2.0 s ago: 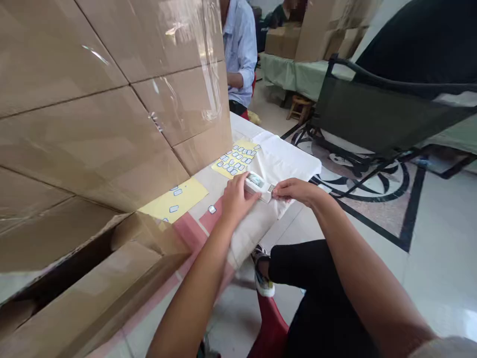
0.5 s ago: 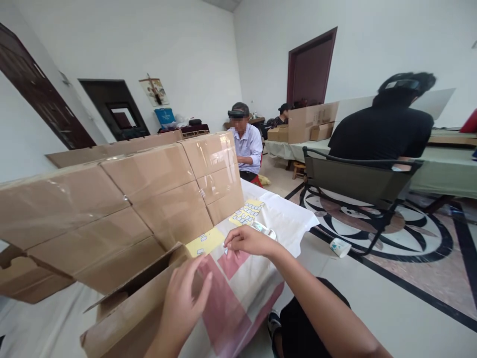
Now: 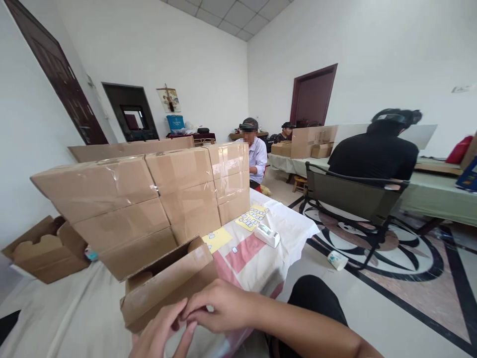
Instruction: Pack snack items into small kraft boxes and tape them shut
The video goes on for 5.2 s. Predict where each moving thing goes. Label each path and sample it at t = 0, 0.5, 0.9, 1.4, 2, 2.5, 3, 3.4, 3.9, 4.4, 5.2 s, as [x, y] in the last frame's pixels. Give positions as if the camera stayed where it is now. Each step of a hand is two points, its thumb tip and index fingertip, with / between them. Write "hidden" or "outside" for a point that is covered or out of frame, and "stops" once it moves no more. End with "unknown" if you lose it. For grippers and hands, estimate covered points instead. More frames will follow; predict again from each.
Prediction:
strip of clear tape: [182, 320] [178, 319] [188, 312] [190, 310] [189, 312] [191, 312] [191, 311] [186, 319] stops
right hand: [188, 321]/[180, 328] [181, 322]/[175, 327] [184, 322]/[188, 319] [186, 319]/[188, 316] [184, 324]/[187, 315] [183, 325]/[188, 315] [188, 312]/[189, 314] [188, 322]/[187, 332] [188, 320]/[182, 330] [190, 318]/[182, 326] [188, 319]/[180, 330]

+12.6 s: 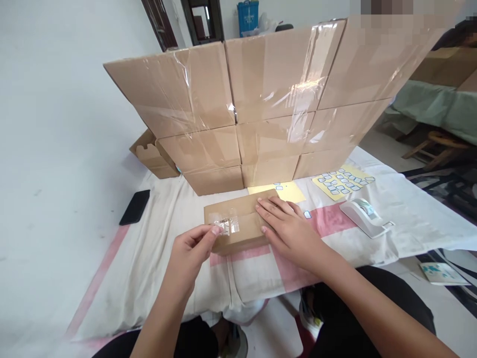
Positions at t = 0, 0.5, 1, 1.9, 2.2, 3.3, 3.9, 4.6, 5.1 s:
strip of clear tape: [224, 227] [226, 228] [224, 227] [211, 219] [211, 223] [218, 222] stops
left hand: [219, 227]/[221, 231] [228, 233]/[229, 231] [215, 230]/[225, 228] [206, 214]/[208, 233] [208, 222]/[210, 230] [215, 219]/[219, 227] [214, 217]/[219, 227] [251, 237]/[251, 215] [250, 239]/[255, 221]
right hand: [265, 225]/[254, 208] [265, 226]/[255, 209] [264, 226]/[254, 208] [263, 226]/[255, 208] [263, 226]/[255, 208] [261, 225]/[252, 208] [261, 226]/[253, 209] [262, 227]/[253, 210] [260, 223]/[253, 218]

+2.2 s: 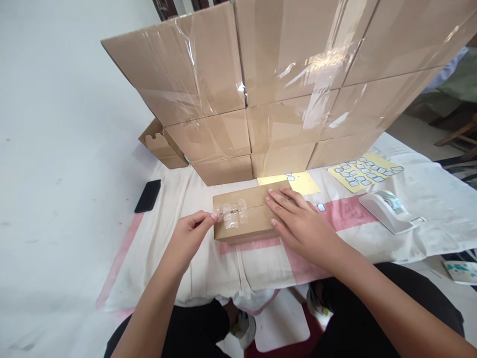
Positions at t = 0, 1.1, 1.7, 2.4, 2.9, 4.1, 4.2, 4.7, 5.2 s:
left hand: [218, 213]/[220, 221] [225, 210]/[229, 219] [224, 208]/[230, 219] [262, 229]/[262, 207] [261, 231]/[267, 213] [267, 228]/[260, 200] [267, 228]/[262, 202] [268, 228]/[263, 206] [267, 230]/[265, 207]
right hand: [275, 218]/[266, 199] [273, 218]/[263, 199] [273, 219]/[265, 200] [274, 219]/[265, 201] [273, 216]/[265, 210] [288, 206]/[291, 209] [289, 206]/[290, 208] [284, 201]/[281, 181] [284, 216]/[282, 182]

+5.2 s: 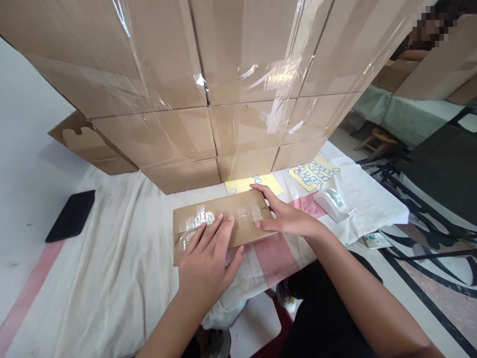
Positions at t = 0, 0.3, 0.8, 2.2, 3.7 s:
small kraft cardboard box: [221, 225] [222, 229] [224, 232] [233, 215] [234, 229]
small blue-edged white label sticker: hidden hidden hidden [337, 172] [266, 241]
left hand: [237, 241]/[234, 217] [234, 244]/[234, 218] [232, 245]/[238, 223] [233, 232]/[238, 212] [223, 234]/[220, 225]
right hand: [254, 223]/[250, 187] [263, 254]/[249, 187] [329, 187]/[339, 158] [337, 174]/[340, 174] [268, 240]/[271, 243]

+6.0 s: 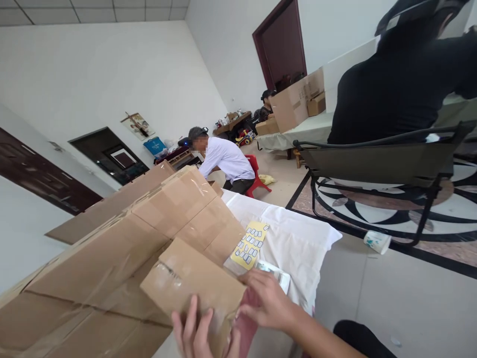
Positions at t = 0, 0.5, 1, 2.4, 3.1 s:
small kraft cardboard box: [195, 293] [266, 207] [276, 211] [237, 198] [237, 198]
right hand: [234, 318]/[235, 289] [282, 235]/[285, 229] [289, 228]/[294, 221] [278, 217]/[276, 217] outside

